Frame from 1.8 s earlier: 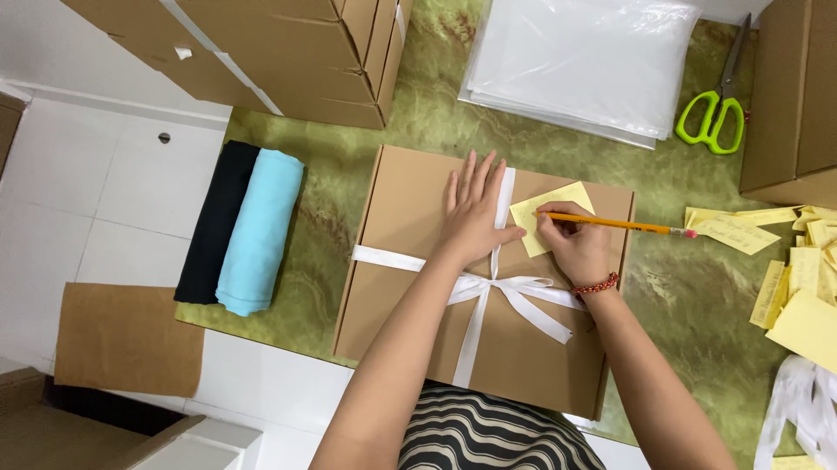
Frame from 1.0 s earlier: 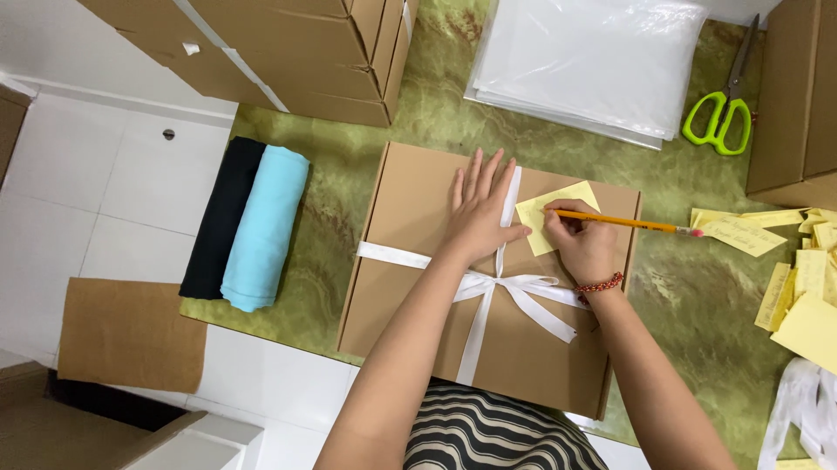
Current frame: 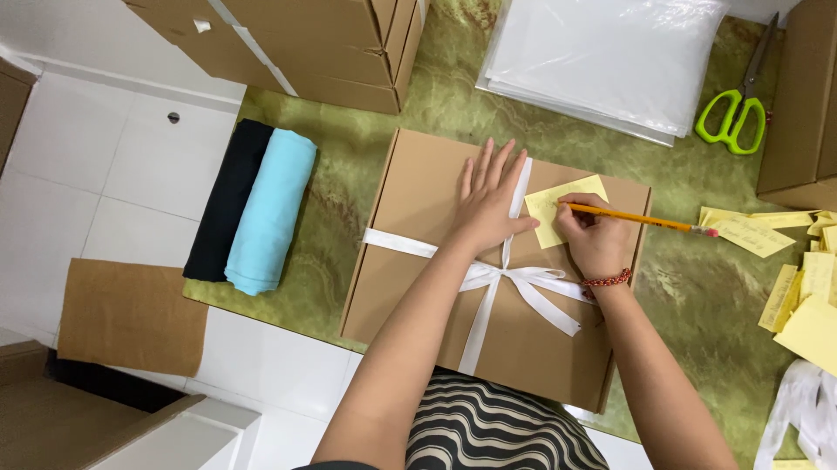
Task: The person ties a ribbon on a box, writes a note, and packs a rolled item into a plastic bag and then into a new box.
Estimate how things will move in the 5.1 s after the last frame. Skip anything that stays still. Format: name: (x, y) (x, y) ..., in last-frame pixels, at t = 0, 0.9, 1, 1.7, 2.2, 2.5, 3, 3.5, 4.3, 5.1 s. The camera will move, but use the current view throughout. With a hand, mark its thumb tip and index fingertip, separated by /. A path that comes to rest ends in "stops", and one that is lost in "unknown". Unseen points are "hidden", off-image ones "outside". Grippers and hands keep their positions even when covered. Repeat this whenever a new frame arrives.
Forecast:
yellow pencil: (637, 218) (640, 219) (641, 219) (643, 220) (644, 220) (657, 213) (658, 218) (659, 219) (671, 212) (673, 216)
right hand: (565, 210)/(562, 204) (567, 209)/(566, 204) (570, 208)/(567, 202) (573, 208)/(570, 202) (576, 206)/(573, 199) (581, 202)/(579, 196) (582, 200)/(580, 194) (587, 202)/(584, 195) (594, 200)/(594, 193) (598, 200)/(596, 195)

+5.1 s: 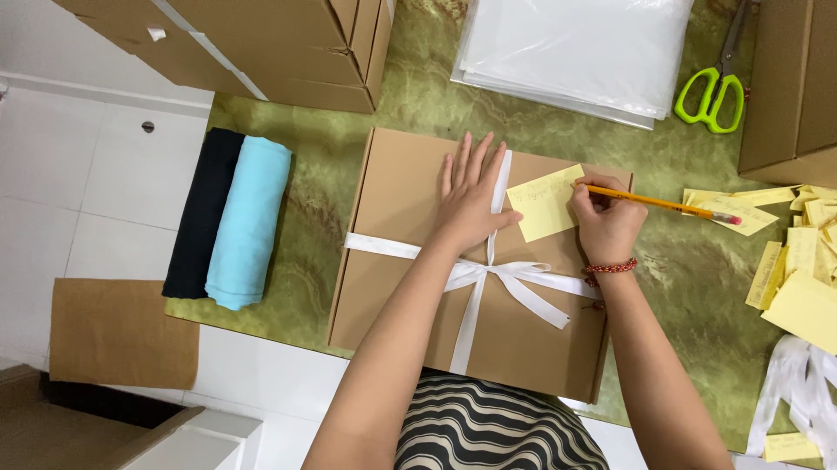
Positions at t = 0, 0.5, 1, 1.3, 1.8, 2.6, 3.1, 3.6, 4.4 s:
yellow pencil: (657, 202) (656, 207) (659, 205) (662, 205) (751, 282) (726, 284) stops
yellow paper note: (547, 202) (547, 203) (546, 203) (547, 203) (554, 203) (548, 221) (533, 235) (530, 236) (523, 232)
left hand: (518, 218)/(501, 144) (519, 219)/(502, 145) (518, 218)/(500, 145) (518, 218)/(509, 139) (517, 218)/(499, 142) (512, 231)/(501, 143) (514, 202)/(508, 144) (512, 219)/(496, 159) (407, 205)/(383, 175)
right hand: (583, 190)/(580, 184) (583, 193)/(581, 187) (586, 192)/(586, 185) (585, 193)/(584, 187) (698, 273)/(678, 300) (590, 223)/(629, 192) (564, 236)/(605, 196) (559, 237)/(597, 195) (615, 263)/(641, 234)

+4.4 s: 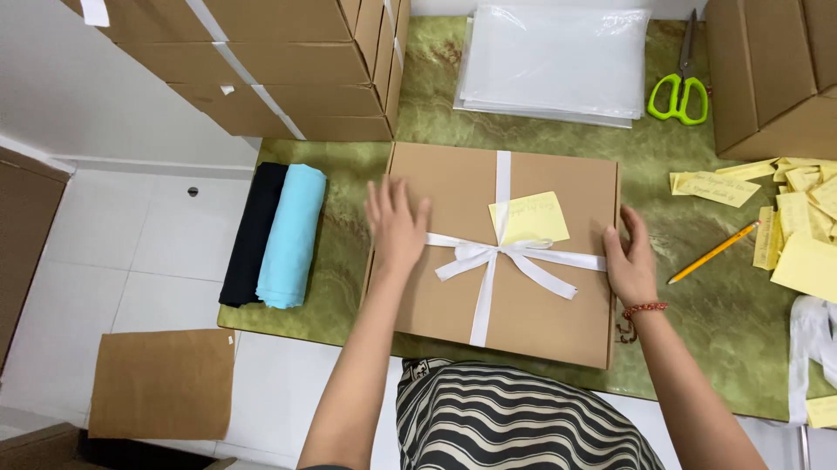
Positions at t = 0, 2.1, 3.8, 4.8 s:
yellow paper note: (528, 219) outside hidden hidden
cardboard box with white ribbon: (494, 252) outside hidden hidden
left hand: (429, 199)/(407, 180) outside outside (418, 310)/(410, 281)

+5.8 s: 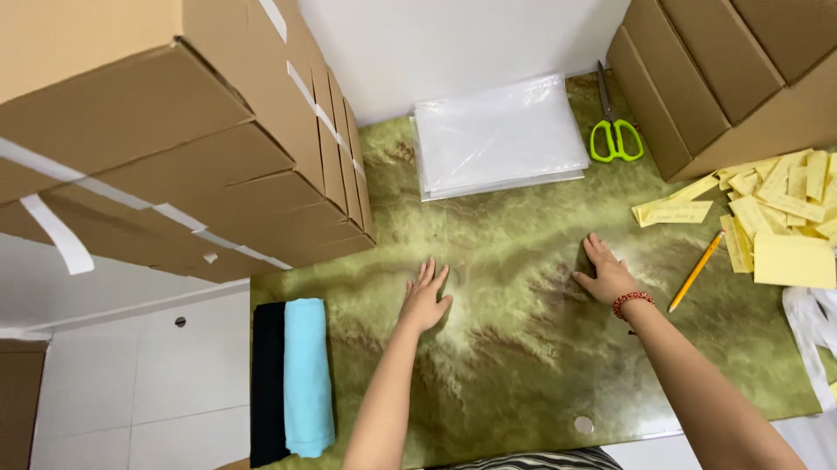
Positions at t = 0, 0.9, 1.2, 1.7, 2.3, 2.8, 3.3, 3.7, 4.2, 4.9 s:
clear plastic zip bag: (500, 134) (502, 149) (503, 146) (515, 163) (516, 286) (530, 292) (513, 276) (516, 266) (513, 272) (508, 264)
left hand: (452, 294)/(446, 263) (448, 199)/(435, 191) (449, 198)/(432, 191) (450, 221)/(446, 221) (471, 354)/(470, 357) (439, 239)/(445, 233) (445, 249)/(445, 240) (439, 341)/(441, 334) (483, 382)/(480, 384) (464, 369)/(467, 373)
right hand: (572, 271)/(584, 237) (586, 179)/(595, 178) (585, 179)/(593, 178) (605, 190)/(608, 198) (609, 281)/(606, 289) (643, 287)/(626, 302) (646, 313)/(662, 306) (603, 311)/(607, 315) (483, 392)/(483, 404) (475, 360)/(473, 378)

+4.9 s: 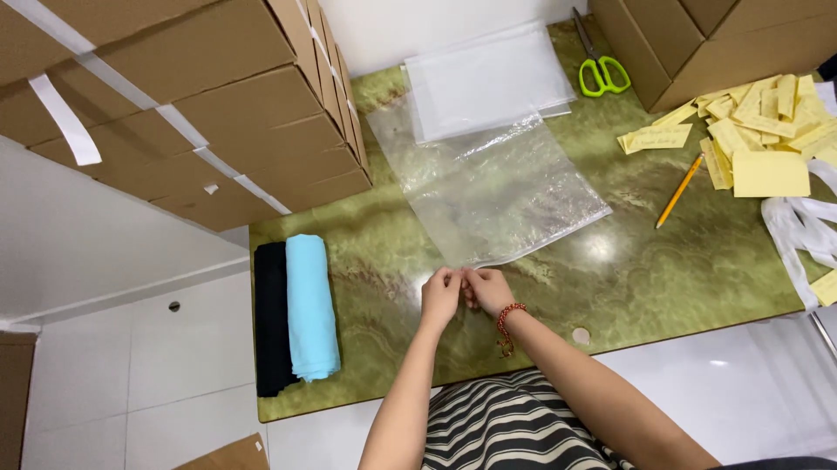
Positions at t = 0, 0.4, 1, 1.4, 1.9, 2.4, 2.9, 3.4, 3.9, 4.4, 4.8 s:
clear plastic zip bag: (487, 170) (472, 165) (480, 176) (485, 176) (488, 174) (485, 154) (505, 180) (512, 132) (502, 171) stops
rolled light blue cloth: (311, 307) (311, 307) (311, 307) (311, 307) (311, 307) (311, 307) (311, 307) (311, 307) (311, 307) (311, 307) (322, 292)
left hand: (455, 272)/(458, 279) (416, 250)/(424, 255) (441, 260)/(429, 253) (478, 269)/(470, 260) (462, 247)/(459, 247) (465, 196)/(460, 200) (472, 198)/(468, 197) (484, 211)/(476, 214) (477, 246)/(466, 238) (379, 248)/(368, 237) (334, 287)/(299, 286)
right hand: (465, 268)/(464, 285) (550, 226)/(543, 235) (603, 218)/(591, 231) (607, 216)/(594, 230) (536, 232)/(538, 248) (475, 167)/(474, 129) (491, 211)/(502, 186) (460, 161)/(486, 99) (483, 253)/(488, 213) (503, 254)/(506, 259) (471, 241)/(472, 245)

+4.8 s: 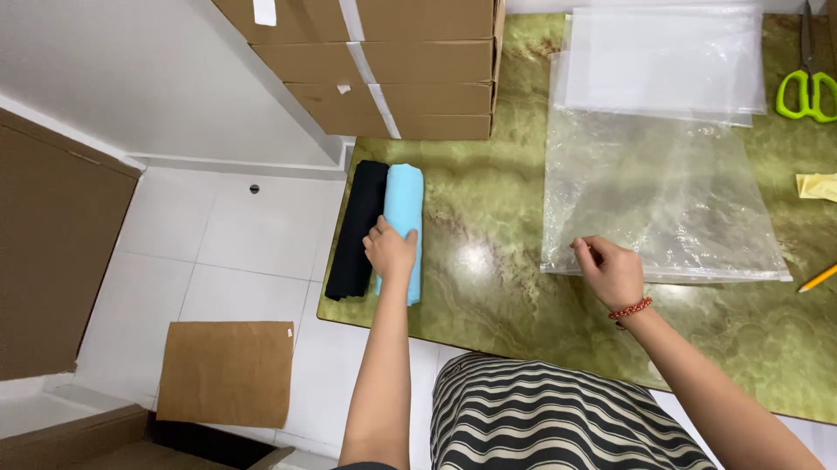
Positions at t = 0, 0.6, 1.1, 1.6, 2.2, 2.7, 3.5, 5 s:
clear plastic zip bag: (654, 183) (677, 175) (677, 175) (677, 175) (675, 173) (682, 163) (690, 162) (651, 196)
rolled light blue cloth: (402, 232) (581, 229) (725, 261) (694, 313) (689, 309) (680, 311) (669, 226) (642, 211)
left hand: (414, 232)/(381, 218) (601, 232)/(564, 204) (715, 265)/(689, 206) (574, 269)/(586, 225) (583, 264)/(594, 259) (581, 247)/(600, 241) (566, 250)/(621, 234) (558, 258)/(538, 257)
right hand: (577, 242)/(575, 246) (597, 219)/(586, 228) (740, 243)/(721, 241) (687, 325)/(685, 286) (677, 321)/(687, 283) (669, 325)/(671, 288) (686, 218)/(664, 221) (629, 242)/(648, 214)

